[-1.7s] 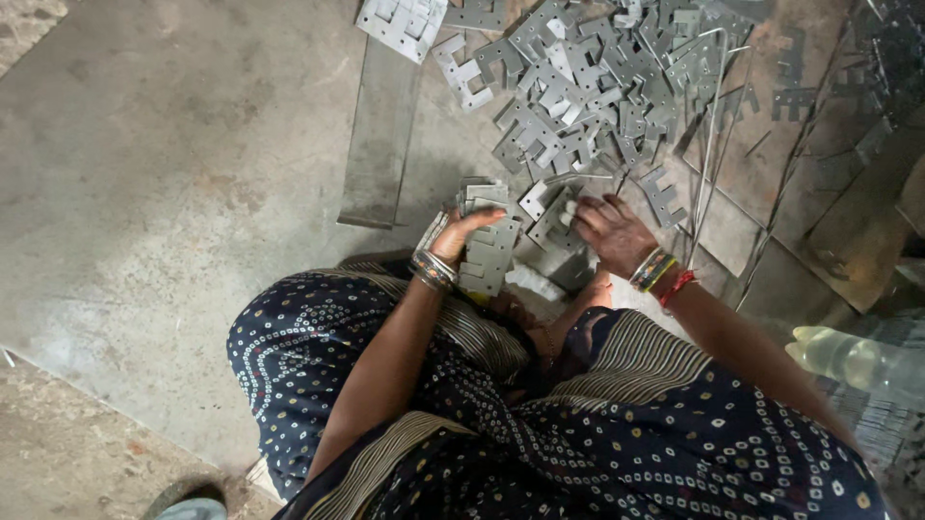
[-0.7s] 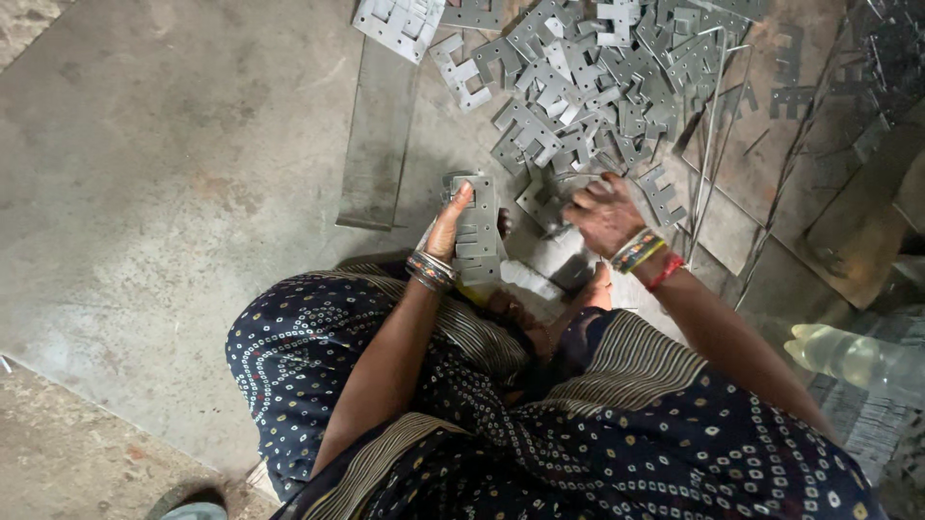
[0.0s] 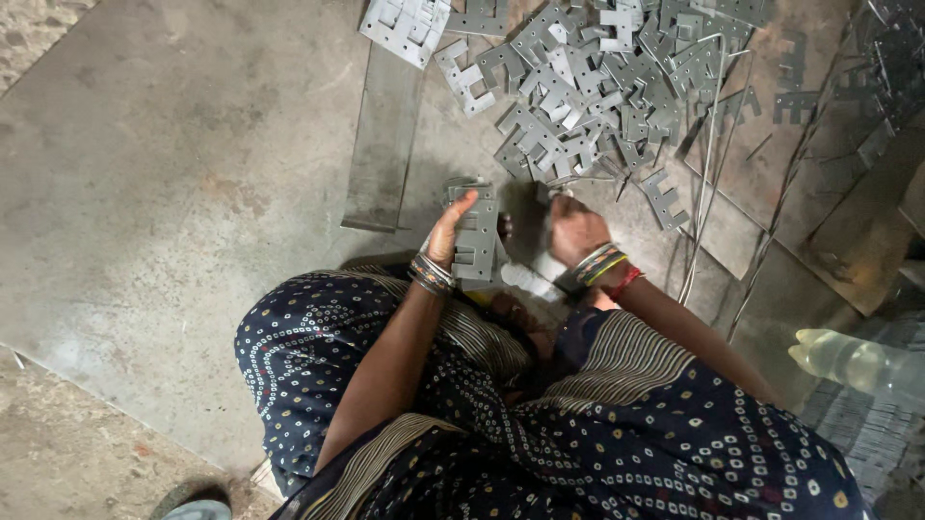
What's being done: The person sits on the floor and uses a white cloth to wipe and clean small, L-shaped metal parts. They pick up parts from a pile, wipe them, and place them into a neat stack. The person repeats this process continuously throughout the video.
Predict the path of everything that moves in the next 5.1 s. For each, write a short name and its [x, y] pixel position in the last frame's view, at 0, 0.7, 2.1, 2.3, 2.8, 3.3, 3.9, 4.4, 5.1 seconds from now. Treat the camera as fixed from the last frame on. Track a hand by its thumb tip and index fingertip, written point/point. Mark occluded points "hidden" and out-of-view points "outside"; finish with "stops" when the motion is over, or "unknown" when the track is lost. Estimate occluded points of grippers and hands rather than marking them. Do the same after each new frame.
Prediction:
left hand: [471, 193]/[492, 205] [470, 198]/[497, 209] [439, 194]/[475, 201] [445, 193]/[481, 201] [457, 202]/[480, 210] [458, 193]/[491, 200] [460, 194]/[492, 202] [459, 201]/[480, 201] [464, 207]/[474, 199]
right hand: [561, 231]/[563, 200] [556, 188]/[553, 167] [549, 165]/[538, 156] [553, 162]/[544, 146] [575, 141]/[583, 106] [575, 182]/[571, 147] [570, 198]/[566, 174] [546, 165]/[538, 141] [570, 209]/[578, 175]

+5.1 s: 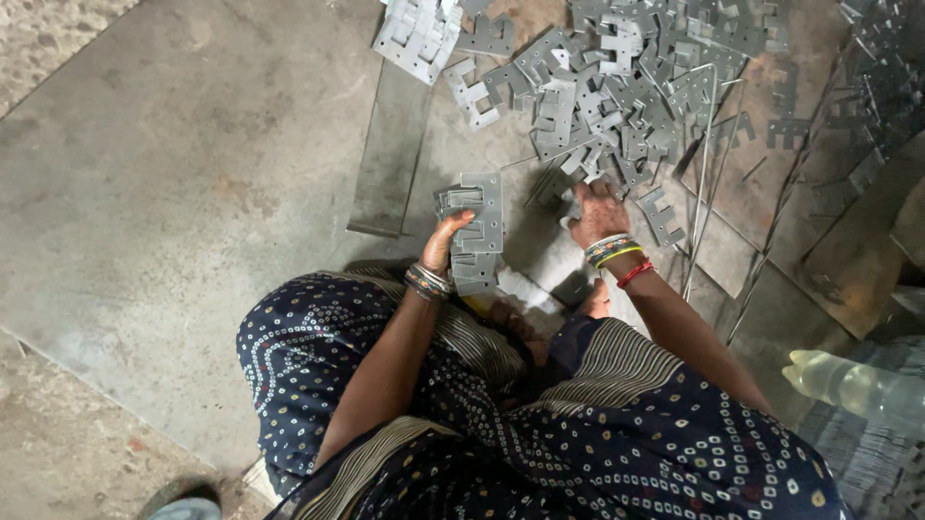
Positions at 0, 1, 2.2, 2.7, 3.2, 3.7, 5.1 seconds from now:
thick stack of E-shaped metal plates: [476, 231] [463, 226] [512, 211] [509, 225] [533, 207] [537, 199] [430, 108]
left hand: [466, 216]/[476, 210] [444, 213]/[475, 206] [528, 227]/[529, 191] [504, 187]/[498, 196] [501, 149]/[520, 146] [500, 152]/[524, 146] [438, 149]/[417, 92]
right hand: [569, 223]/[577, 190] [549, 192]/[537, 168] [532, 237]/[582, 180] [533, 242]/[556, 194] [533, 234]/[568, 178] [532, 235]/[572, 174] [538, 240]/[577, 185]

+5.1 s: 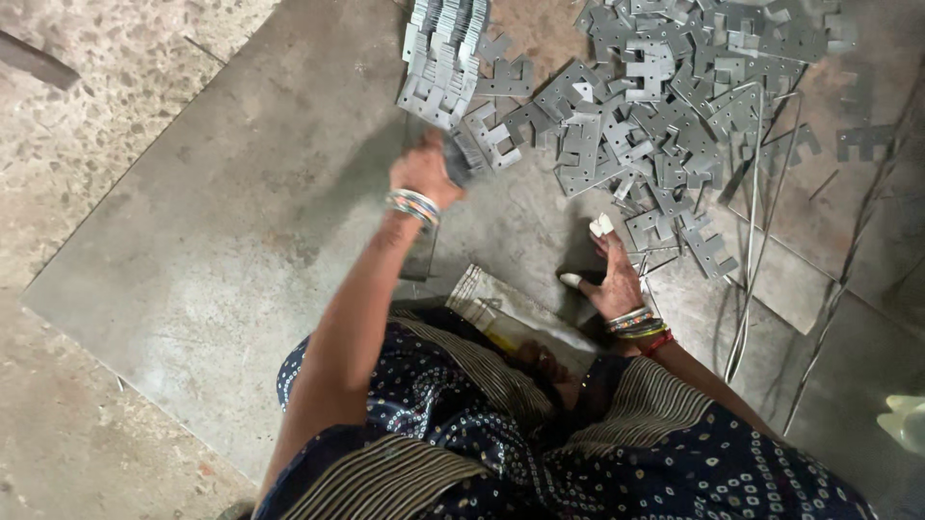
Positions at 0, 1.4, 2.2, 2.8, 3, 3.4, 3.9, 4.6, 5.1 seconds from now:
thick stack of E-shaped metal plates: [454, 156] [429, 79] stops
loose bundle of E-shaped metal plates: hidden hidden hidden hidden hidden hidden [480, 213] [487, 238] [478, 242]
left hand: [461, 195]/[439, 143] [478, 105]/[503, 69] [530, 136]/[539, 91] [535, 224]/[540, 194] [483, 202]/[495, 182] [473, 223]/[498, 206] [488, 236]/[472, 216] [490, 248]/[489, 231] [480, 245]/[465, 212]
right hand: [566, 280]/[605, 223] [586, 283]/[600, 239] [588, 283]/[599, 238] [605, 280]/[616, 246] [604, 255]/[606, 229] [571, 250]/[573, 219] [566, 261]/[588, 239] [557, 242]/[550, 215] [549, 224]/[548, 205]

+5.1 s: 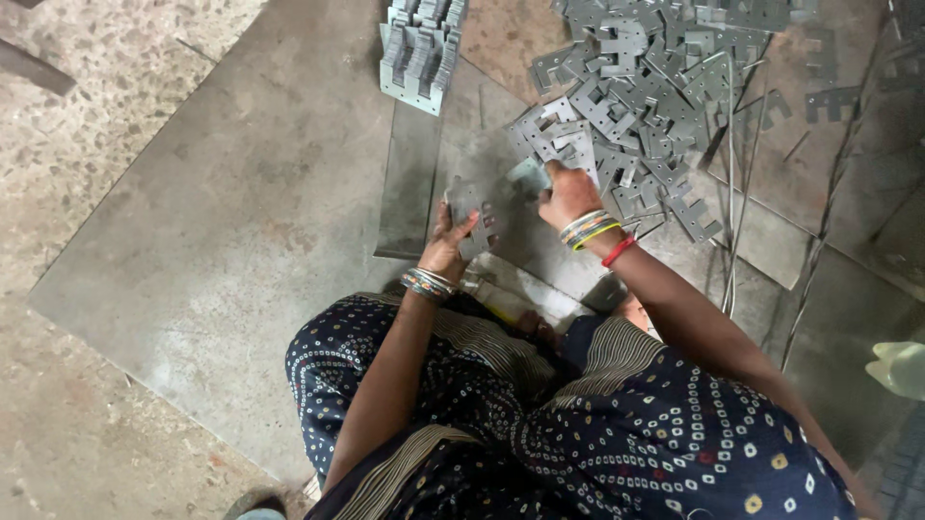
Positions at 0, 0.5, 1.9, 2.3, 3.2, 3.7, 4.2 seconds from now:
loose bundle of E-shaped metal plates: [471, 217] [470, 231] [485, 242] [483, 240] [471, 234] [473, 241] [475, 244]
left hand: [472, 218]/[457, 190] [475, 229]/[468, 205] [470, 211]/[498, 223] [482, 216]/[487, 215] [463, 208]/[495, 220] [467, 216]/[483, 222] [469, 224]/[474, 222]
right hand: [538, 197]/[536, 180] [542, 172]/[547, 139] [564, 189]/[581, 158] [576, 187]/[584, 172] [545, 218]/[535, 192] [553, 173]/[564, 147] [532, 187]/[550, 161]

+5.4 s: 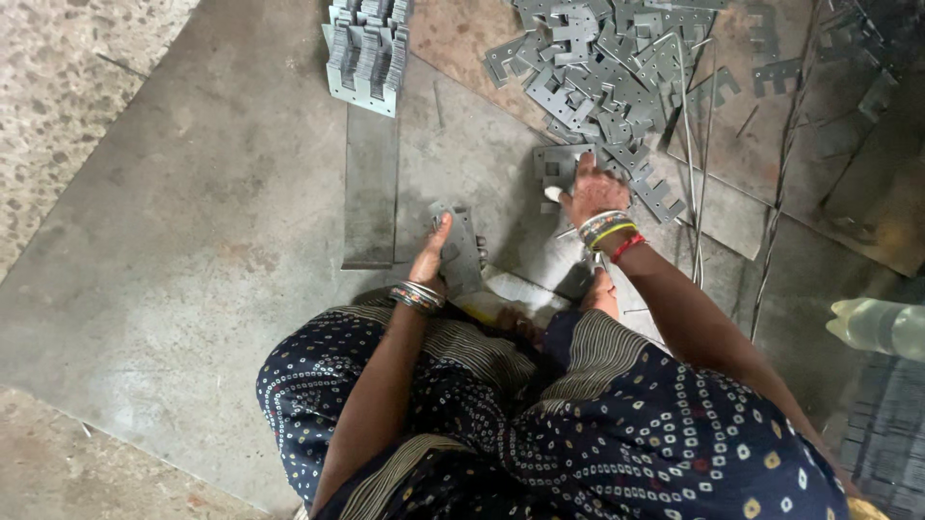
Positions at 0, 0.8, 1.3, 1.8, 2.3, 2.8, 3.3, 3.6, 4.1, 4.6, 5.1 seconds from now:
gray E-shaped plate: [656, 194] [656, 194] [656, 194] [656, 194] [656, 194] [656, 194] [600, 194] hidden hidden hidden hidden
left hand: [440, 214]/[464, 220] [429, 213]/[476, 220] [443, 213]/[480, 223] [447, 216]/[480, 218] [441, 218]/[476, 221] [448, 212]/[480, 221] [465, 212]/[488, 228] [462, 213]/[485, 221] [442, 215]/[471, 228] [447, 213]/[471, 220] [449, 216]/[464, 220]
right hand: [559, 196]/[582, 159] [577, 167]/[559, 141] [572, 186]/[573, 150] [575, 195]/[571, 168] [573, 194]/[574, 163] [560, 200]/[559, 185] [621, 166]/[645, 145] [574, 195]/[589, 177] [622, 122]/[637, 97] [601, 158]/[605, 130] [548, 206]/[559, 181]

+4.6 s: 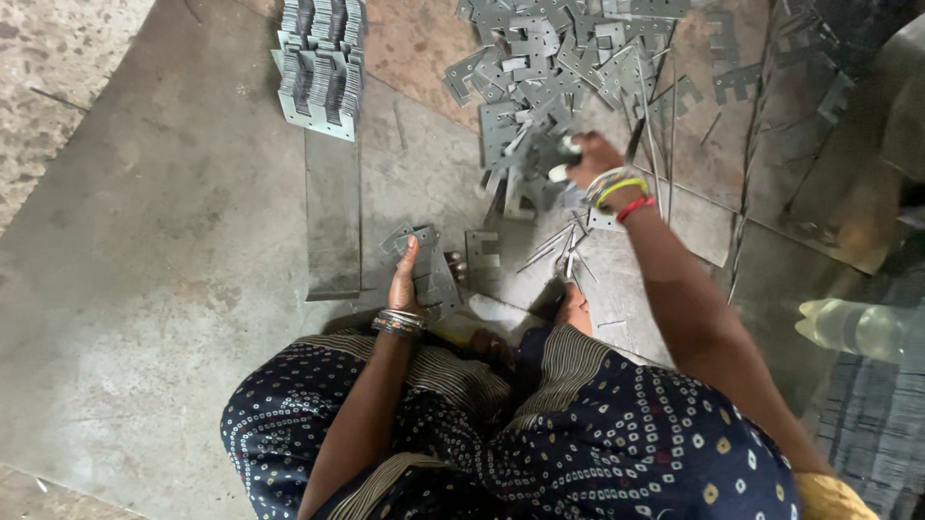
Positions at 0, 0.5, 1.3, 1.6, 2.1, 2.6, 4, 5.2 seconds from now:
right hand: [570, 171]/[572, 143] [516, 224]/[526, 199] [519, 228]/[543, 198] [535, 218]/[549, 197] [517, 236]/[516, 208] [538, 197]/[548, 181] [538, 255]/[527, 243] [513, 226]/[528, 191]

